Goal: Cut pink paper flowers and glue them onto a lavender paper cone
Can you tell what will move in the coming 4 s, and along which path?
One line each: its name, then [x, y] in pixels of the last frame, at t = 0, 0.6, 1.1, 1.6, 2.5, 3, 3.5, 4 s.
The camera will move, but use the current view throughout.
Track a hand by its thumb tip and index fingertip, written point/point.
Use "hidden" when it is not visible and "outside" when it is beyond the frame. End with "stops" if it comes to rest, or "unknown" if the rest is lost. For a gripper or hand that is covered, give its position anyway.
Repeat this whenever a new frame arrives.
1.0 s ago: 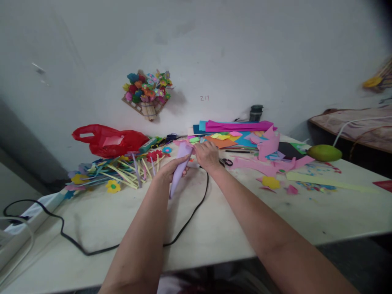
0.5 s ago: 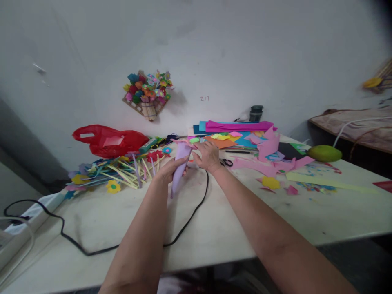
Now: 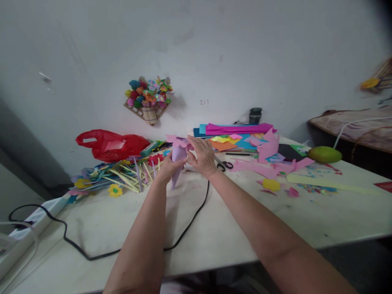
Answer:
lavender paper cone with pink flower rim: [178, 158] [175, 148] [175, 147] [187, 146] [181, 156] [179, 158] [176, 157] [173, 157]
left hand: [188, 159]/[183, 153] [182, 156]/[176, 152] [183, 153]/[180, 150] [153, 145]/[158, 138] [165, 144]/[171, 141] [163, 145]/[169, 143] [163, 145]/[166, 144] [160, 143]/[168, 141]
right hand: [188, 151]/[185, 139] [195, 153]/[191, 146] [180, 165]/[180, 153] [198, 157]/[195, 149] [186, 168]/[187, 156] [182, 168]/[184, 156] [182, 166]/[184, 156] [185, 165]/[184, 157]

